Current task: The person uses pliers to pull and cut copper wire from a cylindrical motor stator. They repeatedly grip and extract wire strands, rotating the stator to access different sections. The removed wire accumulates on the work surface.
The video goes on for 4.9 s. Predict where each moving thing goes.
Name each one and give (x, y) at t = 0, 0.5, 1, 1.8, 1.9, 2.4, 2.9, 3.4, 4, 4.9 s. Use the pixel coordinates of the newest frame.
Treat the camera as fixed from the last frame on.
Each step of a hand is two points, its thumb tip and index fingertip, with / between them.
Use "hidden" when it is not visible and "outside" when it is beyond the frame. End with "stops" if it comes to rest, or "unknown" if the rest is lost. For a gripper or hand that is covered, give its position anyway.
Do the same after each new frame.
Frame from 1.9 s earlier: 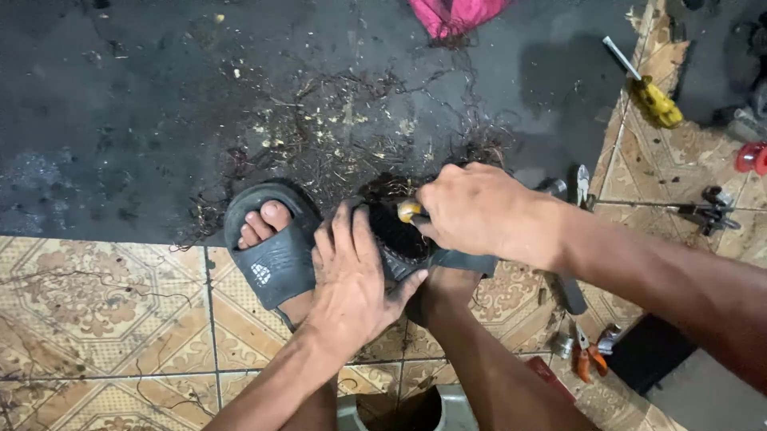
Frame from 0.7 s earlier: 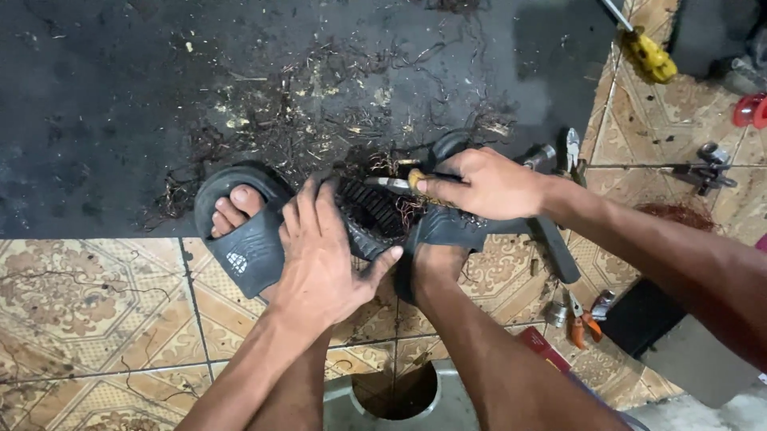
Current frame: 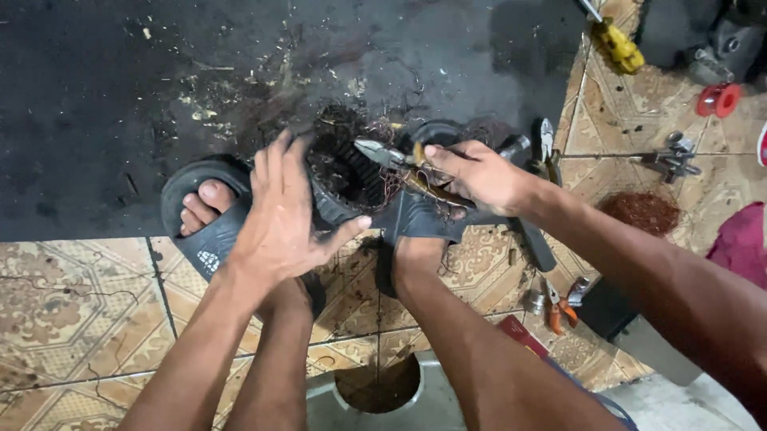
dark cylindrical motor stator: (345, 177) (347, 166) (338, 151) (339, 143) (341, 143) (335, 123) (310, 121) (298, 120) (302, 110) (320, 114)
pliers with worn yellow and black handles: (411, 168) (424, 159) (439, 143) (570, 91) (571, 94) (587, 182) (402, 221) (395, 215) (375, 212) (371, 203)
left hand: (371, 221)/(307, 137) (365, 221)/(310, 128) (370, 200)/(304, 109) (365, 189)/(302, 109) (372, 189)/(301, 105) (337, 99)/(337, 143) (257, 88)/(252, 145) (238, 92)/(251, 148) (286, 68)/(270, 141) (305, 85)/(309, 132)
right hand: (430, 150)/(416, 167) (442, 141)/(430, 173) (456, 130)/(449, 152) (416, 252)/(423, 248) (417, 258)/(420, 258) (431, 257)/(428, 248) (430, 212)/(398, 227) (419, 208)/(382, 229) (391, 211)/(378, 224) (383, 195)/(370, 207)

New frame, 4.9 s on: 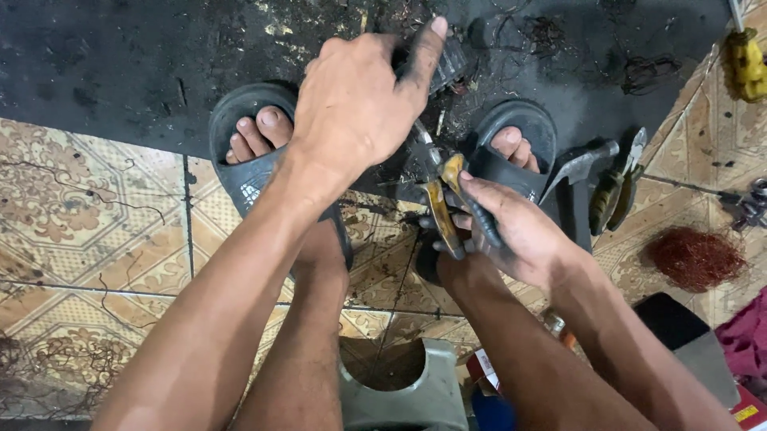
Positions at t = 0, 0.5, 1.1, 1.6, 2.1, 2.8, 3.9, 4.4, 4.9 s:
dark cylindrical motor stator: (434, 67) (420, 55) (400, 64) (356, 40) (377, 48) (408, 60) (438, 69) (450, 61) (430, 57)
pliers with worn yellow and black handles: (442, 182) (443, 187) (434, 184) (429, 165) (436, 174) (460, 180) (449, 179) (452, 182) (464, 171)
left hand: (439, 25)/(407, 86) outside (361, 11)/(363, 10) outside outside outside/(376, 62) (428, 17)/(398, 69) (443, 23)/(410, 76) outside/(404, 69)
right hand: (461, 177)/(438, 186) (452, 193)/(434, 186) (425, 192)/(419, 197) (425, 194)/(437, 192) (433, 186)/(431, 202) (461, 190)/(451, 193) (440, 209)/(462, 223) (472, 171)/(478, 203) (458, 209)/(480, 190)

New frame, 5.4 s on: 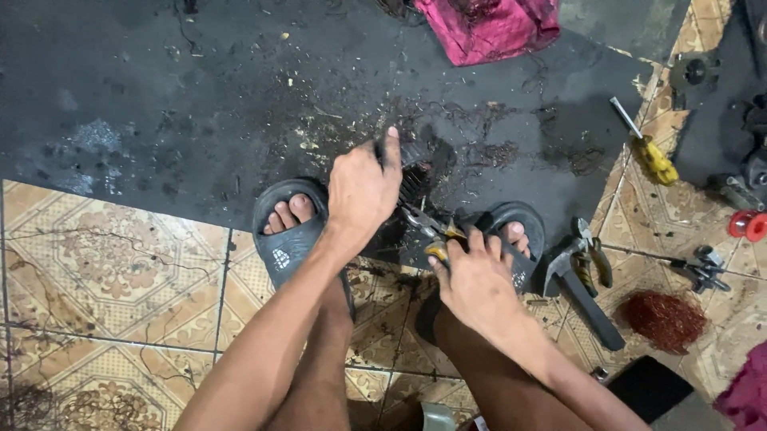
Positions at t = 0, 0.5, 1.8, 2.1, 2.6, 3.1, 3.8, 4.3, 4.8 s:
pliers with worn yellow and black handles: (437, 238) (445, 238) (437, 243) (444, 243) (429, 238) (431, 237) (439, 244) (428, 235) (418, 233)
left hand: (389, 132)/(395, 174) (388, 141)/(395, 184) (399, 146)/(398, 196) (399, 145)/(404, 190) (396, 144)/(401, 186) (383, 146)/(389, 190) (409, 135)/(409, 183) (408, 136)/(410, 171) (402, 144)/(403, 185)
right hand: (434, 266)/(452, 257) (443, 267)/(464, 264) (445, 217)/(450, 254) (435, 256)/(447, 281) (424, 258)/(443, 258) (439, 220)/(449, 248) (427, 263)/(446, 278) (426, 254)/(442, 255) (427, 259)/(442, 240)

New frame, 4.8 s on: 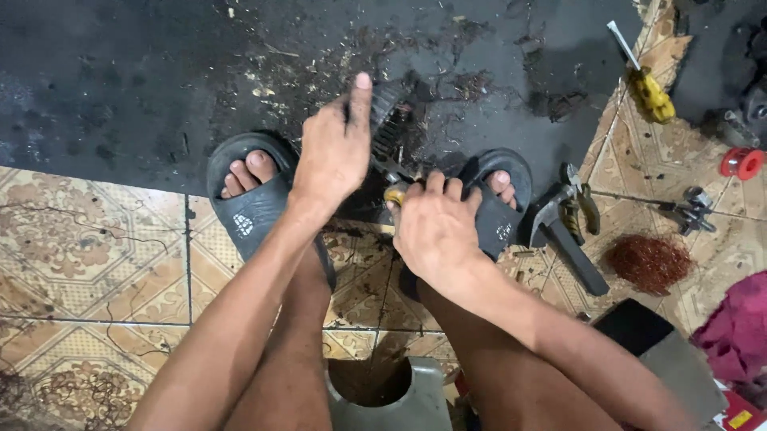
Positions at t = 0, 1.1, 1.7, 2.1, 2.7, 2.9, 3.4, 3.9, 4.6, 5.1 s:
dark cylindrical motor stator: (383, 122) (349, 133) (387, 137) (394, 132) (393, 132) (399, 132) (385, 127) (383, 127) (369, 126) (379, 127)
pliers with worn yellow and black handles: (397, 189) (399, 181) (416, 198) (410, 218) (422, 221) (421, 217) (416, 211) (422, 212) (435, 212) (428, 210)
left hand: (366, 80)/(374, 133) (286, 94)/(296, 146) (381, 104)/(355, 146) (399, 93)/(371, 138) (395, 97)/(371, 145) (402, 98)/(371, 149) (375, 88)/(373, 138) (366, 92)/(371, 141) (347, 73)/(346, 131) (365, 88)/(359, 145)
right hand: (407, 217)/(423, 195) (412, 164)/(389, 189) (418, 195)/(408, 206) (407, 237)/(420, 254) (427, 219)/(421, 229) (422, 214)/(411, 225) (412, 222)/(429, 246) (430, 202)/(411, 220) (448, 213)/(431, 229) (442, 203)/(433, 214)

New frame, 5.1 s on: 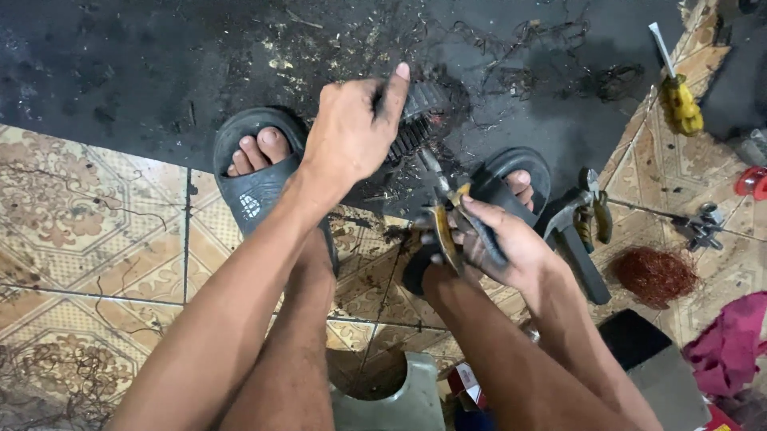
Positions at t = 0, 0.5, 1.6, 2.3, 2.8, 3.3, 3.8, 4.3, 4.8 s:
dark cylindrical motor stator: (413, 115) (434, 124) (449, 107) (455, 110) (448, 114) (448, 114) (451, 117) (456, 115) (451, 110)
pliers with worn yellow and black handles: (448, 206) (429, 191) (440, 202) (423, 189) (432, 207) (437, 201) (436, 185) (453, 190) (430, 201)
left hand: (405, 70)/(389, 132) (421, 94)/(400, 149) (443, 68)/(420, 132) (444, 76)/(426, 127) (446, 78)/(425, 123) (445, 80)/(426, 127) (437, 78)/(423, 127) (444, 77)/(427, 124) (436, 78)/(416, 121)
right hand: (463, 201)/(453, 211) (439, 181)/(409, 198) (455, 201)/(448, 216) (413, 223)/(437, 213) (444, 191)/(445, 222) (437, 188)/(443, 222) (442, 210)/(456, 204) (451, 175)/(465, 210) (435, 194)/(418, 219)

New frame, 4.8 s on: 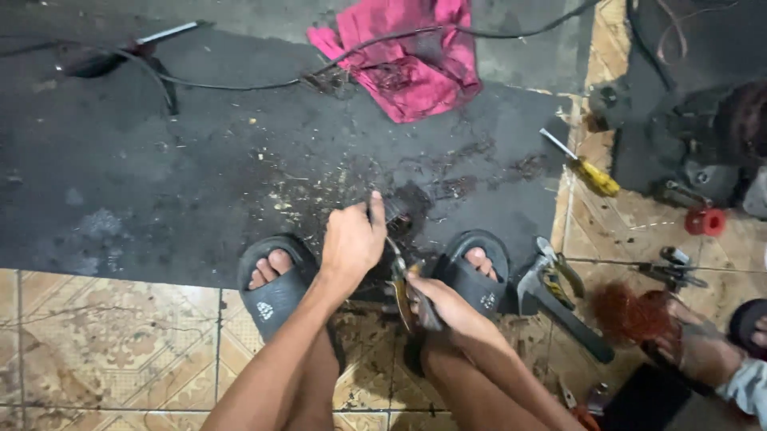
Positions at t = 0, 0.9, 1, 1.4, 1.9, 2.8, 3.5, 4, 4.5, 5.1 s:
pliers with worn yellow and black handles: (406, 283) (397, 261) (394, 267) (407, 258) (415, 283) (416, 284) (421, 283) (410, 276) stops
left hand: (376, 199)/(375, 226) (376, 201)/(379, 231) (386, 199)/(386, 231) (376, 196)/(376, 228) (376, 197)/(376, 230) (391, 210)/(386, 238) (378, 197)/(376, 232) (378, 197)/(378, 230) (381, 203)/(379, 234) (372, 200)/(376, 237)
right hand: (408, 276)/(401, 299) (384, 272)/(394, 291) (382, 280)/(397, 281) (402, 261)/(402, 279) (410, 285)/(417, 296) (395, 272)/(408, 298) (418, 294)/(420, 316) (408, 289)/(423, 312) (416, 288)/(431, 306) (411, 281)/(424, 307)

